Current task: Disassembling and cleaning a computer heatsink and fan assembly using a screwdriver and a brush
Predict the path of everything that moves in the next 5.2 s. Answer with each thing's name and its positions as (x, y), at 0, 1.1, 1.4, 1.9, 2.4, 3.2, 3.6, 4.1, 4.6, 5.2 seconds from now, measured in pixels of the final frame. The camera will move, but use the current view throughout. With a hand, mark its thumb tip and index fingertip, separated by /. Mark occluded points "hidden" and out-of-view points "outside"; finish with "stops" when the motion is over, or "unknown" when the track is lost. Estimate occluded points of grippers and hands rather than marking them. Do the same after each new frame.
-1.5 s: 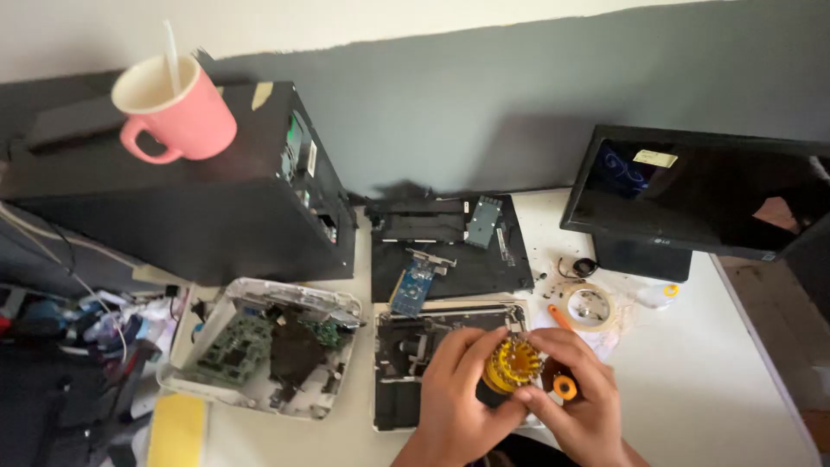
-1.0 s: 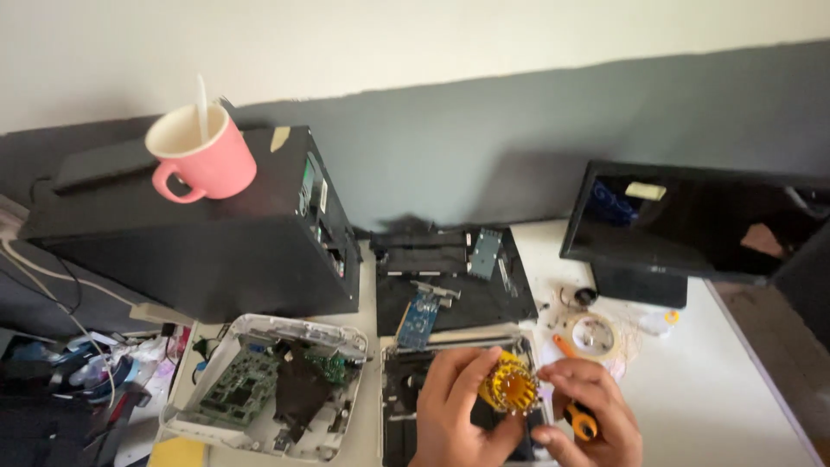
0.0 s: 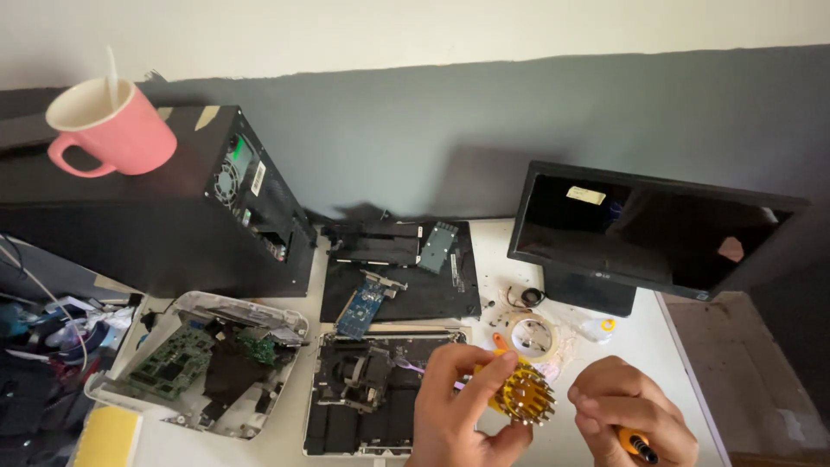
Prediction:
yellow screwdriver bit holder: (520, 393) (354, 406) (376, 384) (425, 304) (447, 295) (437, 291) stops
orange and black screwdriver: (634, 444) (438, 460) (447, 433) (636, 431) (609, 416) (480, 402) (420, 409) (437, 419) (464, 421) (424, 428)
small metal screwdriver bit: hidden (388, 428) (410, 403) (591, 402) (580, 403) (458, 387) (400, 387) (410, 395) (425, 402) (396, 412)
left hand: (513, 411)/(511, 352) (369, 401)/(361, 375) (385, 386)/(375, 354) (439, 315)/(415, 294) (458, 306)/(436, 284) (448, 387)/(451, 386) (395, 376)/(396, 372) (406, 389)/(408, 386) (423, 397)/(426, 398) (386, 410)/(390, 410)
right hand: (581, 412)/(580, 406) (398, 433)/(415, 415) (414, 408)/(419, 396) (596, 404)/(594, 397) (581, 404)/(580, 406) (465, 389)/(459, 407) (404, 408)/(406, 392) (417, 420)/(412, 389) (445, 422)/(444, 405) (406, 427)/(415, 427)

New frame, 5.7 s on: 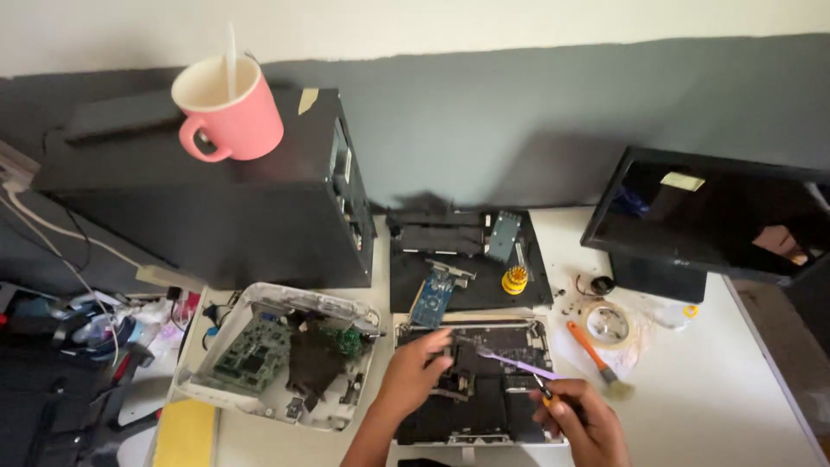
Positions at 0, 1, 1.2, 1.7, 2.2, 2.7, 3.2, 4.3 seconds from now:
orange and black screwdriver: (551, 401) (524, 387) (527, 380) (535, 353) (547, 356) (581, 351) (635, 406) (618, 392)
grey metal heatsink assembly: (451, 368) (451, 368) (451, 368) (458, 362) (465, 372) (480, 348) (534, 354) (538, 334)
small metal screwdriver bit: (536, 377) (504, 367) (499, 365) (498, 362) (516, 365) (541, 362) (552, 353) (554, 339)
left hand: (450, 355)/(451, 327) (477, 390)/(436, 338) (480, 397)/(434, 338) (466, 365)/(425, 332) (476, 377)/(440, 359) (465, 340)/(463, 331) (527, 373)/(479, 328) (531, 361)/(467, 313)
right hand: (555, 403)/(549, 391) (525, 382)/(511, 379) (523, 393)/(513, 366) (539, 349)/(540, 338) (567, 341)/(554, 331) (586, 355)/(587, 327) (622, 417)/(682, 410) (588, 393)/(599, 365)

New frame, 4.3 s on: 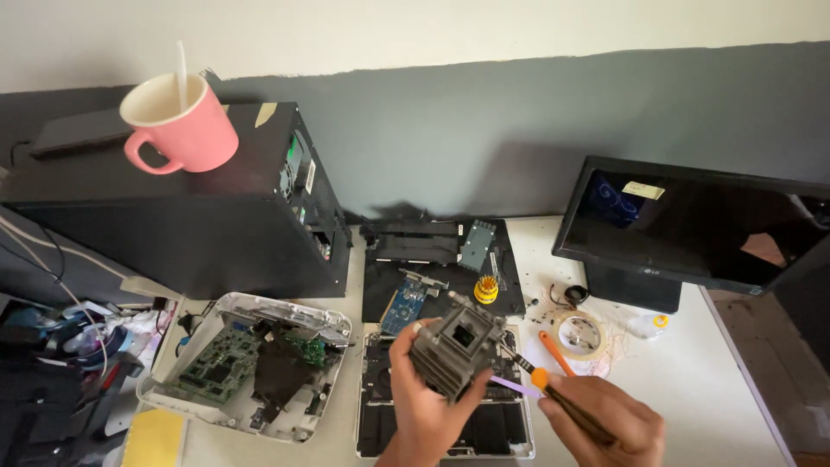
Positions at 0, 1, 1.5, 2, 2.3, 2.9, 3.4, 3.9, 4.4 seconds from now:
orange and black screwdriver: (568, 406) (550, 383) (539, 386) (541, 393) (538, 396) (547, 388) (535, 384) (536, 393) (580, 404)
grey metal heatsink assembly: (458, 348) (456, 340) (456, 344) (459, 349) (455, 352) (459, 356) (458, 349) (450, 356) (482, 374)
left hand: (486, 373)/(424, 324) (474, 367)/(429, 314) (477, 373)/(434, 319) (480, 376)/(441, 331) (476, 378)/(435, 338) (479, 381)/(442, 336) (470, 375)/(434, 326) (468, 382)/(429, 332) (483, 406)/(446, 329)
right hand: (540, 407)/(550, 378) (544, 387)/(535, 352) (531, 381)/(528, 361) (531, 393)/(529, 368) (526, 392)/(525, 369) (535, 389)/(520, 369) (531, 379)/(502, 355) (529, 390)/(509, 353) (586, 414)/(571, 376)

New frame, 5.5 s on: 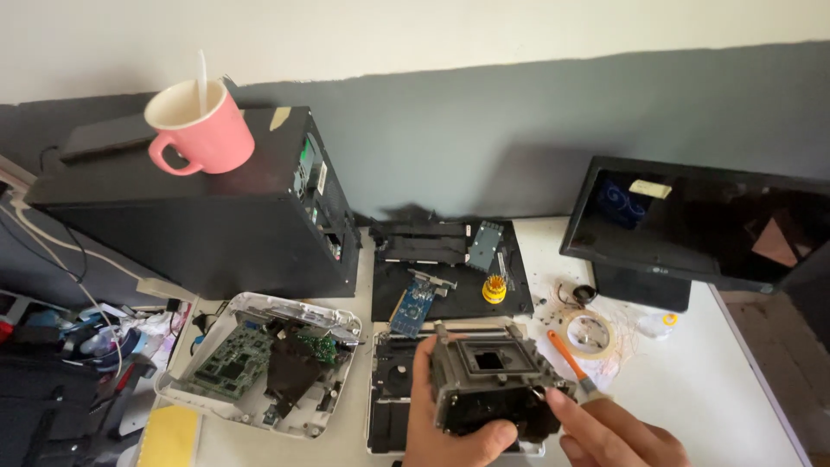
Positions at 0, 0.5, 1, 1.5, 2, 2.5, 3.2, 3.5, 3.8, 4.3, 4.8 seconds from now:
orange and black screwdriver: (572, 427) (565, 439) (564, 435) (566, 438) (568, 434) (594, 452) (572, 451) outside (574, 454) (558, 410) (535, 403)
grey metal heatsink assembly: (493, 384) (506, 383) (497, 382) (508, 373) (513, 373) (501, 383) (524, 372) (525, 375) (510, 374) (479, 359) (450, 390)
small metal screwdriver bit: (541, 394) (538, 415) (537, 408) (538, 410) (533, 402) (539, 410) (535, 417) (525, 425) (526, 409) (521, 380) (495, 374)
left hand: (507, 419)/(463, 339) (511, 435)/(465, 352) (502, 429)/(436, 355) (514, 433)/(443, 357) (506, 422)/(435, 361) (436, 402)/(432, 375) (506, 419)/(437, 370) (503, 434)/(433, 366) (496, 426)/(421, 358) (487, 406)/(419, 345) (447, 399)/(430, 368)
right hand: (571, 426)/(557, 390) (556, 450)/(551, 400) (561, 436)/(550, 396) (563, 436)/(551, 401) (575, 426)/(552, 399) (569, 431)/(576, 415) outside/(564, 433) outside/(553, 443) (544, 459)/(548, 430) (562, 395)/(538, 395) (528, 397)/(513, 386)

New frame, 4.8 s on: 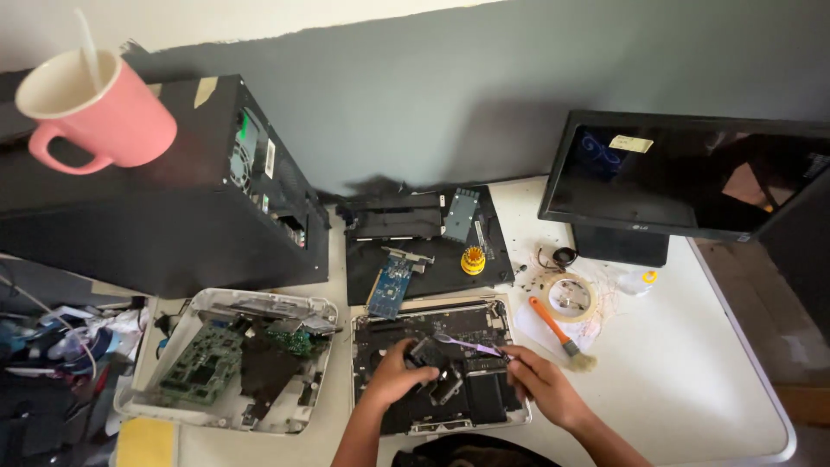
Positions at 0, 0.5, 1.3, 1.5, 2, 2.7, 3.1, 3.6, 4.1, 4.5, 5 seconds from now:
yellow screwdriver bit holder: (472, 261) (472, 261) (476, 264) (477, 267) (497, 326) (492, 393) (480, 421) (541, 404) (518, 408) (480, 437) (506, 443)
orange and black screwdriver: (521, 367) (489, 363) (494, 277) (493, 278) (519, 351) (532, 417) (527, 432) (567, 415) (558, 412) (545, 434) (565, 432)
grey metal heatsink assembly: (434, 368) (416, 352) stops
small metal screwdriver bit: (479, 349) (466, 341) (437, 338) (448, 337) (486, 334) (482, 396) hidden hidden hidden hidden hidden
left hand: (434, 371)/(415, 341) (464, 341)/(468, 330) (434, 331)/(434, 322) (437, 338)/(436, 338) (482, 335)/(482, 335) (482, 409)/(481, 404) outside/(467, 444) (536, 431)/(528, 399) (517, 428)/(524, 346) outside/(494, 363) outside/(511, 380)
right hand: (514, 362)/(499, 352) (477, 359)/(467, 346) (472, 287)/(495, 246) (474, 283)/(488, 257) (493, 350)/(495, 310) (487, 404)/(511, 358) (482, 425)/(492, 364) (520, 412)/(532, 351) (517, 419)/(519, 342) (506, 452)/(478, 376) (535, 445)/(508, 350)

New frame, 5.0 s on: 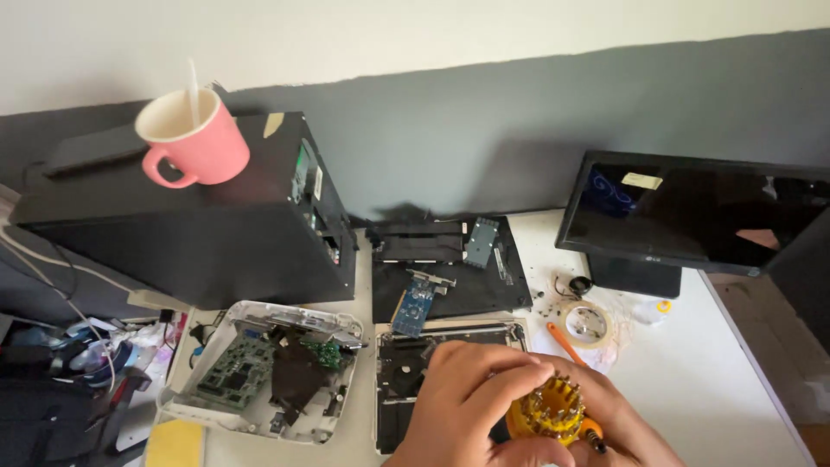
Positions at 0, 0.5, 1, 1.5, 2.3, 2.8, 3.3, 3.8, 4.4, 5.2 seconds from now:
yellow screwdriver bit holder: (547, 411) (585, 402) (563, 388) (539, 396) (558, 404) (536, 386) (527, 377) (546, 373) (540, 362) (513, 370)
orange and black screwdriver: (591, 432) (617, 440) (596, 421) (576, 430) (594, 428) (574, 411) (559, 403) (580, 410) (562, 401) (547, 421)
left hand: (566, 452)/(545, 370) (606, 435)/(583, 360) (580, 408)/(548, 346) (503, 396)/(513, 378) (523, 393)/(531, 391) (503, 371)/(510, 369) (499, 358)/(508, 367) (544, 374)/(531, 354) (559, 389)/(536, 371) (507, 388)/(496, 376)
right hand: (563, 443)/(535, 356) (566, 434)/(543, 331) (562, 420)/(521, 323) (513, 438)/(499, 332) (537, 443)/(522, 337) (518, 423)/(507, 327) (514, 410)/(505, 324) (537, 389)/(543, 327) (555, 367)/(542, 323) (510, 389)/(534, 345)

